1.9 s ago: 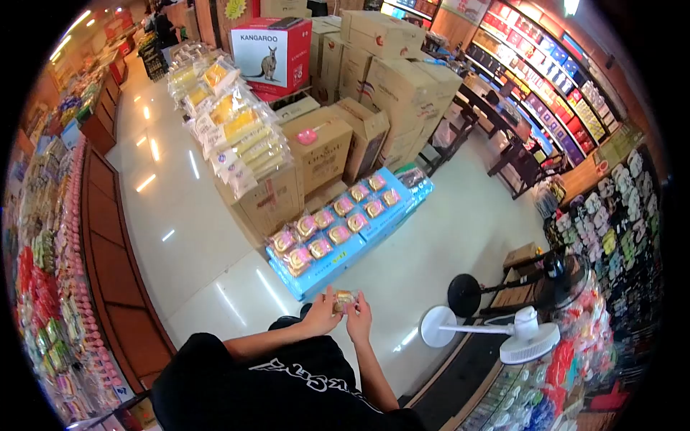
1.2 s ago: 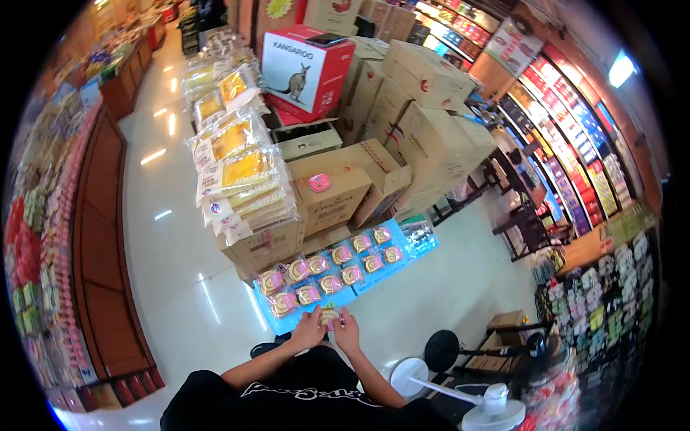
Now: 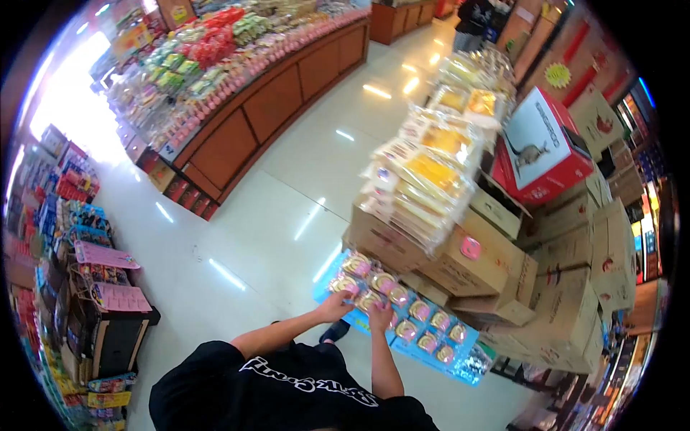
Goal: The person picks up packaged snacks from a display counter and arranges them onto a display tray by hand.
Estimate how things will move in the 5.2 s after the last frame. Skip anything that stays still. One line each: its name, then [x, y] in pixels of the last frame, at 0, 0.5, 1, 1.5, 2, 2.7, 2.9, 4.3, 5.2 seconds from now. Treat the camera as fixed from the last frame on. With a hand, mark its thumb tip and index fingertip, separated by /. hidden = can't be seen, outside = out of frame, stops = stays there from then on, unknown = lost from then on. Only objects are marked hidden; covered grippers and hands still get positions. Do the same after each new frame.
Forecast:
left hand: [354, 307]/[350, 296] [241, 277]/[242, 273] [207, 238]/[209, 237] [215, 185]/[216, 187] [228, 125]/[229, 128] [239, 65]/[241, 67] [247, 55]/[249, 58] [265, 33]/[263, 37] [266, 33]/[264, 36]
right hand: [373, 303]/[388, 297] [381, 306]/[383, 314] [286, 247]/[292, 243] [246, 164]/[249, 163] [257, 127]/[262, 124] [250, 71]/[257, 69] [256, 65]/[263, 62] [269, 28]/[272, 28] [268, 32]/[268, 32]

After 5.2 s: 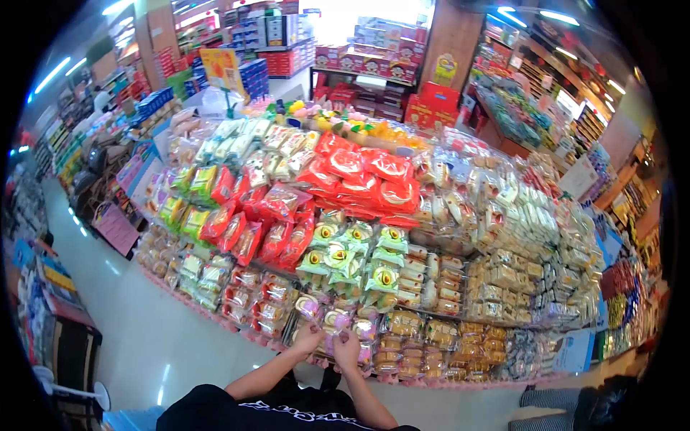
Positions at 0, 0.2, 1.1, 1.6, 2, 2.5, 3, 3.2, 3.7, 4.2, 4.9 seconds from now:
wrapped swirl cake with pink label: [329, 342] [319, 328] [160, 354] [118, 360] [87, 338] [74, 336] [53, 337] [51, 345] [47, 362] [58, 391] outside
left hand: [325, 334]/[322, 331] [313, 331]/[304, 321] [130, 372]/[117, 363] [90, 364]/[82, 363] [63, 335]/[57, 338] [51, 334]/[48, 340] [39, 346]/[36, 351] unknown
right hand: [335, 336]/[342, 329] [326, 331]/[332, 324] [130, 369]/[127, 356] [90, 364]/[87, 349] [62, 331]/[56, 317] [48, 331]/[41, 315] [35, 343]/[32, 333] [36, 351]/[33, 343] unknown

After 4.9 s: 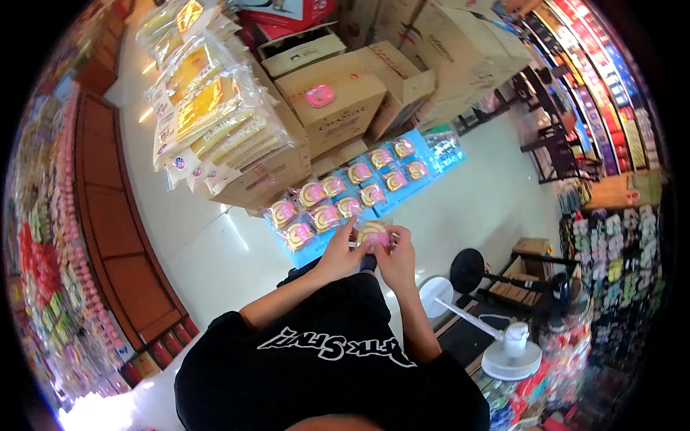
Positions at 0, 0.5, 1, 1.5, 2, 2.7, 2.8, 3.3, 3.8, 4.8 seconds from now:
wrapped swirl cake with pink label: [373, 235] [341, 194] [329, 190] [324, 184] [324, 184] hidden hidden hidden hidden hidden
left hand: [369, 244]/[355, 218] [347, 193]/[328, 184] [342, 193]/[327, 191] [323, 249]/[313, 250] [270, 302]/[263, 297] [196, 361]/[195, 357] [179, 359]/[176, 355] [99, 312]/[93, 311] [74, 272]/[71, 271] [47, 202]/[48, 206]
right hand: [377, 241]/[390, 229] [352, 190]/[357, 177] [343, 182]/[342, 169] [341, 186]/[344, 173] [265, 261]/[262, 244] [205, 356]/[197, 345] [189, 350]/[182, 342] [113, 305]/[116, 301] [92, 264]/[92, 264] [65, 216]/[67, 214]

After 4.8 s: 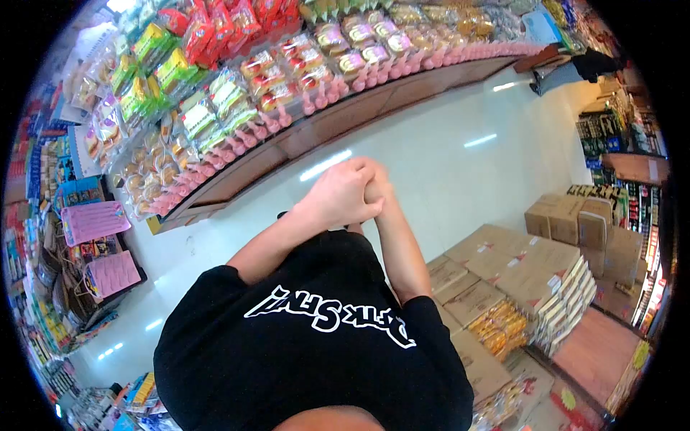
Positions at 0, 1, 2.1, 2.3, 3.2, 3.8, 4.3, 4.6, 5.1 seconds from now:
wrapped swirl cake with pink label: [399, 42] [399, 42] [396, 45] [398, 40] [330, 93] [285, 281] [244, 367] [238, 388] [263, 427]
left hand: [379, 202]/[369, 185] [448, 111]/[438, 106] [396, 52]/[388, 55] [402, 41]/[393, 42] [325, 110]/[314, 106] [300, 299]/[292, 297] [255, 378]/[253, 378] [248, 396]/[249, 397] outside/[272, 429]
right hand: [342, 176]/[346, 177] [398, 114]/[398, 115] [407, 38]/[406, 31] [404, 37]/[401, 32] [335, 86]/[323, 72] [284, 278]/[267, 273] [241, 366]/[230, 363] [235, 387]/[225, 383] [260, 426]/[254, 426]

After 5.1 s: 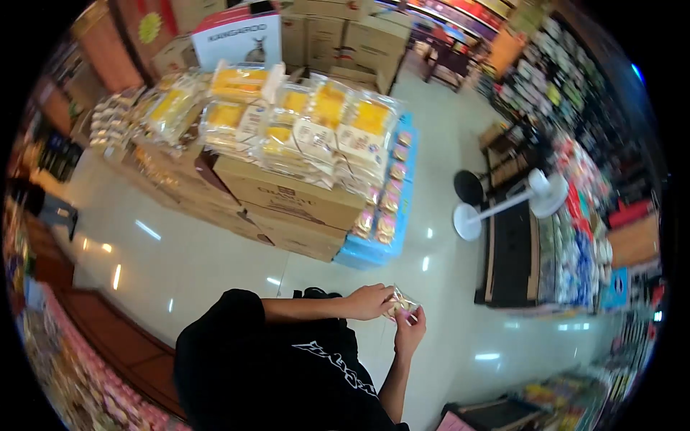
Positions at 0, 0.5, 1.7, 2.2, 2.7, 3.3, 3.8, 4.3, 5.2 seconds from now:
wrapped swirl cake with pink label: [400, 306] [405, 264] [435, 218] [406, 203] [378, 205] [373, 198] [368, 185] [368, 185] hidden
left hand: [392, 304]/[389, 296] [414, 257]/[406, 246] [457, 208]/[445, 201] [427, 193]/[408, 194] [407, 186]/[395, 190] [411, 212]/[403, 217] [412, 272]/[406, 275] [405, 352]/[399, 353] outside
right hand: [399, 312]/[418, 306] [423, 263]/[436, 252] [463, 202]/[461, 190] [428, 184]/[426, 178] [398, 177]/[393, 172] [395, 179]/[391, 173] [403, 199]/[398, 189] [391, 280]/[382, 272] [292, 321]/[282, 315]

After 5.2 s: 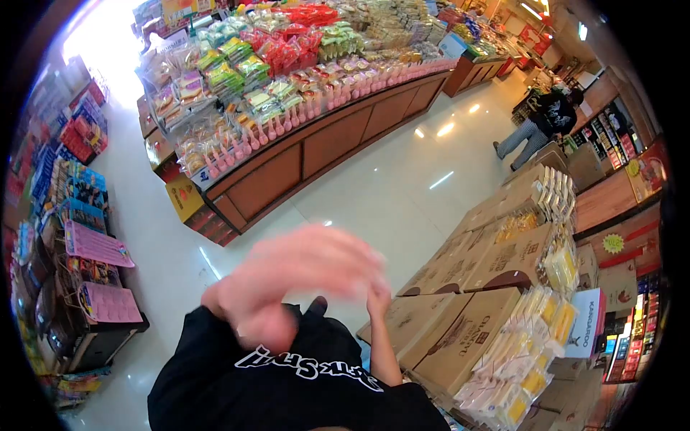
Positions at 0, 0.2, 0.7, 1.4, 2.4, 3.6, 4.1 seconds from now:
left hand: [270, 340]/[367, 290] [183, 335]/[287, 319] [296, 61]/[336, 49] [353, 100]/[357, 111] [364, 60]/[361, 67] [353, 55]/[348, 64] [351, 60]/[343, 69]
right hand: [369, 288]/[378, 282] [375, 273]/[384, 269] [382, 210]/[391, 208] [375, 121]/[378, 121] [387, 73]/[387, 74] [359, 62]/[357, 61] [358, 61]/[355, 61]

